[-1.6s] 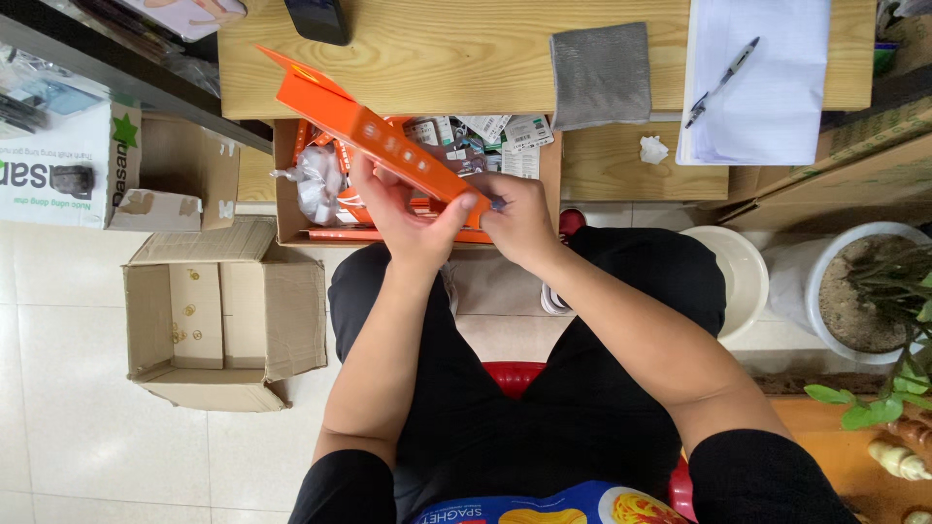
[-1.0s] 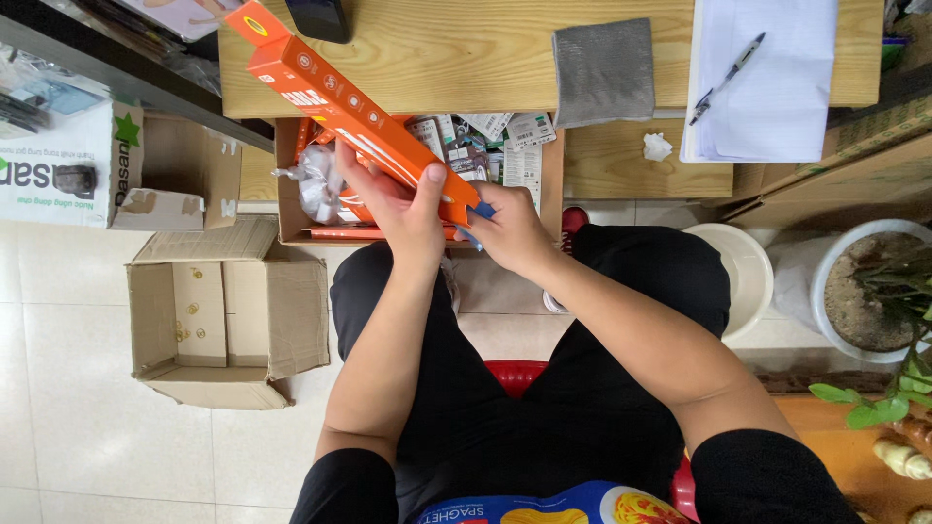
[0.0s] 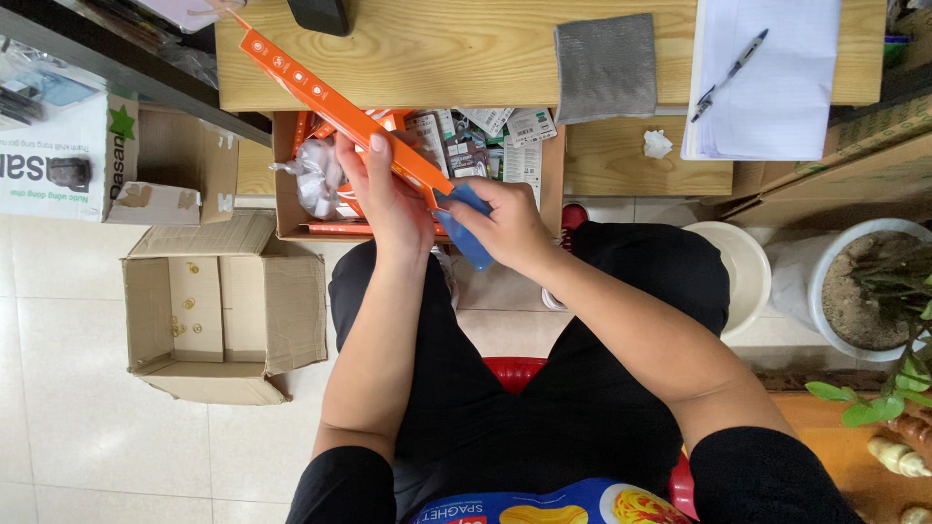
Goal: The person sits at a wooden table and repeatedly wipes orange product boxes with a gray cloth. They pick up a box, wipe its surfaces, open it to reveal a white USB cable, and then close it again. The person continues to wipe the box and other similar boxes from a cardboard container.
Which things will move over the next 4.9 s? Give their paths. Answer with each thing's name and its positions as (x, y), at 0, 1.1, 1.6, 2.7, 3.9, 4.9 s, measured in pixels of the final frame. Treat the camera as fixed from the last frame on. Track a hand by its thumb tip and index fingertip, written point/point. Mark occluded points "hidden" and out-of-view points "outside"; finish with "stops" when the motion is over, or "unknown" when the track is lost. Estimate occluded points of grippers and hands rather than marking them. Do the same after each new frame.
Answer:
orange cable box: (342, 109) (443, 108) (419, 103) (422, 116) (462, 129) (477, 124)
blue plastic pouch: (465, 226) (516, 210) (503, 209) (496, 217) (509, 224) (494, 207)
coiled white USB cable: hidden (477, 120) (449, 129) (453, 127) (484, 132) (548, 139)
left hand: (369, 142)/(348, 123) (473, 162)/(466, 129) (446, 144)/(451, 141) (450, 142)/(456, 143) (499, 184)/(486, 171) (496, 196)/(488, 194)
right hand: (449, 205)/(445, 199) (504, 163)/(504, 164) (482, 197)/(487, 155) (483, 197)/(497, 199) (491, 183)/(503, 176) (558, 147)/(575, 122)

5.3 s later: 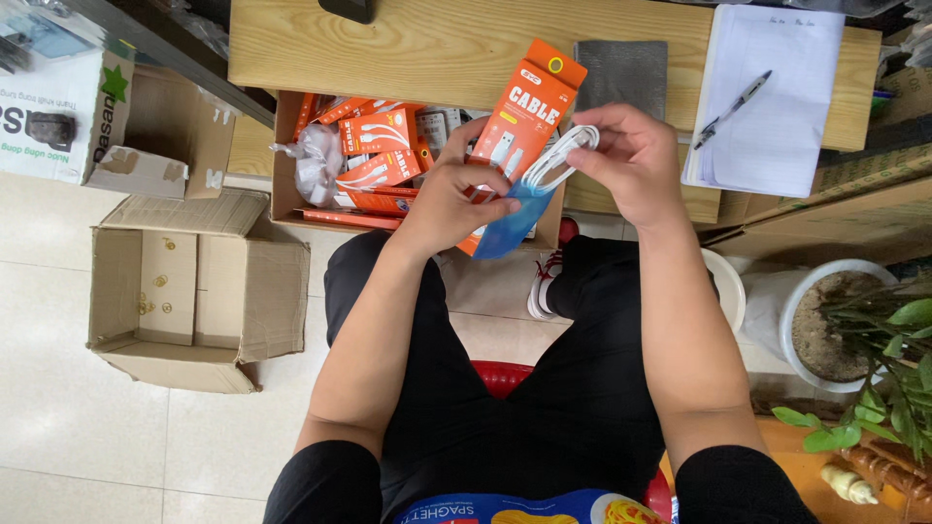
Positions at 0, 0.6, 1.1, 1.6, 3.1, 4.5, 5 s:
orange cable box: (517, 138) (525, 143) (517, 133) (479, 104) (467, 99) (380, 100) (398, 101)
blue plastic pouch: (513, 221) (522, 229) (513, 225) (502, 197) (533, 170) (463, 211) (529, 196)
coiled white USB cable: (559, 159) (555, 158) (538, 167) (506, 189) (530, 177) hidden (525, 205)
left hand: (516, 208)/(511, 204) (527, 202)/(521, 202) (525, 192)/(521, 191) (501, 165)/(502, 171) (502, 168)/(495, 152) (435, 140)/(424, 112) (390, 135)/(439, 101)
right hand: (566, 164)/(580, 124) (568, 150)/(580, 116) (546, 164)/(559, 128) (516, 198)/(517, 156) (551, 159)/(556, 164) (480, 204)/(476, 206) (545, 176)/(545, 188)

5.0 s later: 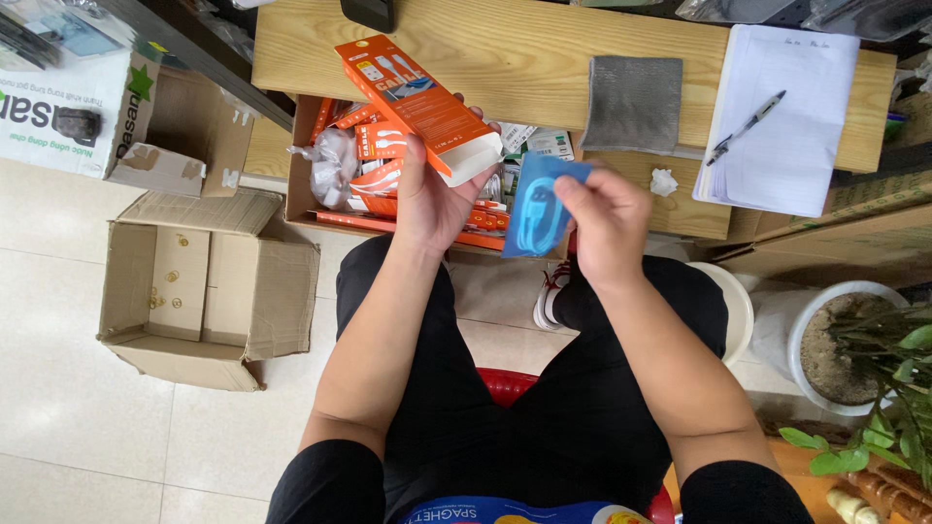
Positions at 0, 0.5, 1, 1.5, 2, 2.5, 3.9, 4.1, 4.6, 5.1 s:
orange cable box: (419, 109) (395, 117) (400, 143) (427, 148) (444, 157) (455, 157) (429, 144) (427, 144) (429, 135) (441, 137)
blue plastic pouch: (543, 205) (591, 140) (586, 139) (573, 148) (566, 156) (554, 161) hidden hidden hidden hidden
coiled white USB cable: (539, 214) (579, 147) (573, 144) (562, 148) hidden hidden hidden hidden hidden hidden
left hand: (410, 141)/(459, 110) (480, 173)/(455, 110) (494, 188)/(451, 114) (524, 196)/(476, 113) (530, 204)/(489, 122) (526, 203)/(501, 131) (524, 199)/(482, 117) (522, 197)/(489, 123) (510, 196)/(497, 140) (507, 213)/(500, 142)
right hand: (560, 187)/(559, 198) (635, 142)/(637, 160) (619, 149)/(631, 186) (582, 161)/(600, 166) (565, 174)/(566, 190) (557, 187)/(557, 188) (545, 170)/(542, 166) (542, 170)/(541, 168) (544, 180)/(546, 173) (537, 199)/(541, 164)

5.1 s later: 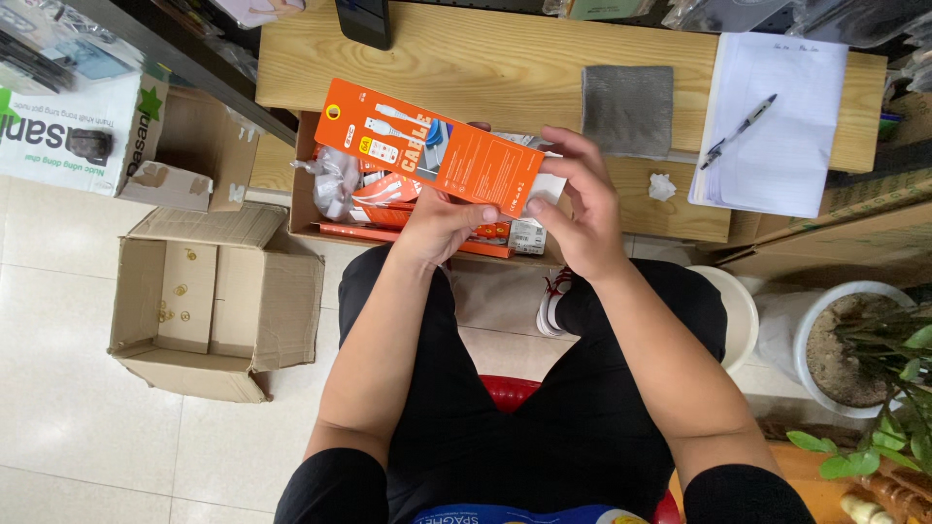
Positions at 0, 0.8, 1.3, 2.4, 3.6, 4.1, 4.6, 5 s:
orange cable box: (434, 148) (444, 158) (431, 157) (434, 153) (402, 134) (472, 159) (488, 161) (399, 142)
blue plastic pouch: hidden hidden hidden hidden (553, 193) (544, 172) (550, 169) (576, 158)
coiled white USB cable: hidden hidden hidden hidden hidden (542, 184) (545, 178) (570, 174)
left hand: (501, 220)/(492, 152) (518, 232)/(507, 170) (505, 218)/(495, 161) (459, 192)/(483, 152) (475, 172)/(478, 151) (520, 230)/(516, 182) (534, 238)/(525, 179) (461, 179)/(469, 133)
right hand: (528, 206)/(531, 172) (539, 180)/(544, 175) (521, 195)/(523, 182) (507, 235)/(517, 219) (602, 169)/(600, 178) (563, 163)/(572, 149) (563, 162)/(569, 165) (560, 158)/(563, 162)

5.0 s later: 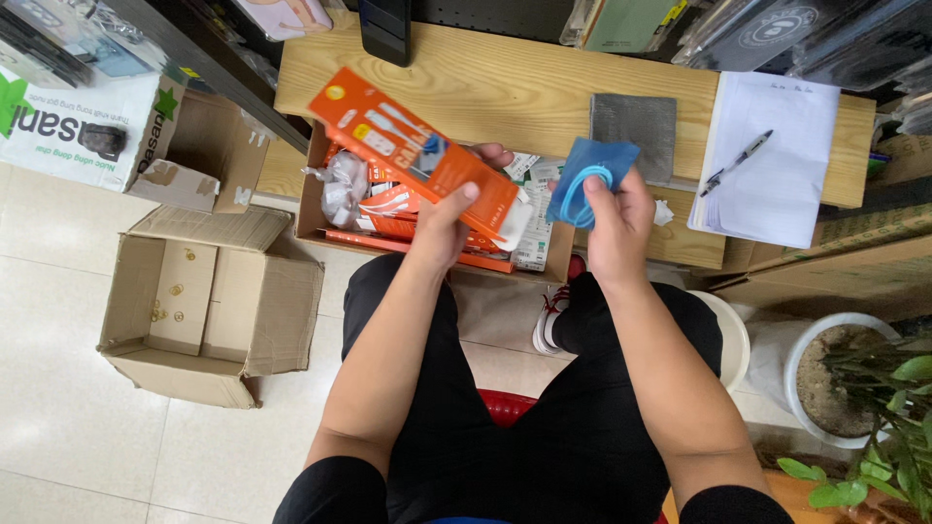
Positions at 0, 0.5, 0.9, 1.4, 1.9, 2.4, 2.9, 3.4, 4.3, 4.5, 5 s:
orange cable box: (421, 157) (397, 151) (413, 156) (434, 150) (441, 163) (437, 171) (441, 172) (434, 167) (442, 176) (446, 179) (448, 187)
blue plastic pouch: (590, 182) (531, 225) (540, 229) (547, 226) (556, 209) (551, 187) (545, 189) hidden hidden hidden hidden
coiled white USB cable: (584, 196) (534, 228) (542, 232) (547, 228) (555, 211) (548, 190) hidden hidden hidden hidden hidden
left hand: (480, 195)/(488, 152) (481, 200)/(464, 139) (498, 211)/(479, 144) (505, 191)/(493, 159) (508, 191)/(500, 165) (511, 195)/(495, 169) (514, 196)/(499, 170) (505, 190)/(488, 165) (519, 195)/(499, 170) (526, 196)/(505, 169) (534, 200)/(516, 173)
right hand: (575, 181)/(577, 185) (520, 228)/(524, 212) (526, 231)/(535, 209) (535, 222)/(537, 202) (564, 215)/(552, 184) (550, 206)/(585, 163) (544, 201)/(572, 174) (544, 218)/(537, 196) (548, 208)/(565, 173) (555, 202)/(564, 179) (550, 198)/(564, 193)

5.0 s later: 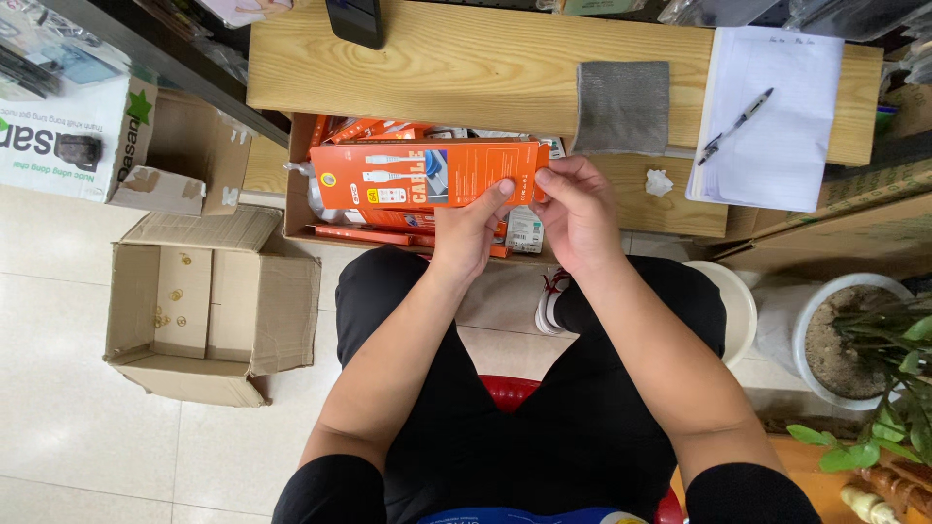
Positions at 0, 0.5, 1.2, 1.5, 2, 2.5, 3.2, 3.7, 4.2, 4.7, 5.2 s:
orange cable box: (427, 175) (426, 178) (482, 119) (544, 112) (571, 102) (514, 113) (473, 90) (453, 93) (421, 110) (406, 130) (390, 121)
gray cloth: (622, 106) (622, 106) (622, 106) (622, 106) (622, 106) (622, 106) (622, 106) (622, 106) (621, 107) (590, 142) (511, 178)
left hand: (518, 182)/(498, 154) (526, 184)/(499, 150) (513, 192)/(503, 165) (510, 199)/(501, 176) (533, 209)/(530, 176) (526, 221)/(497, 129) (512, 201)/(457, 112) (512, 182)/(505, 159) (494, 174)/(487, 152) (475, 167)/(471, 169) (478, 161)/(454, 174)
right hand: (536, 178)/(550, 171) (529, 188)/(536, 169) (527, 182)/(548, 133) (528, 174)/(535, 146) (555, 162)/(533, 154) (544, 161)/(497, 160) (524, 197)/(528, 148) (529, 182)/(536, 154) (617, 127)/(635, 167) (584, 139)/(596, 133) (500, 206)/(494, 176)

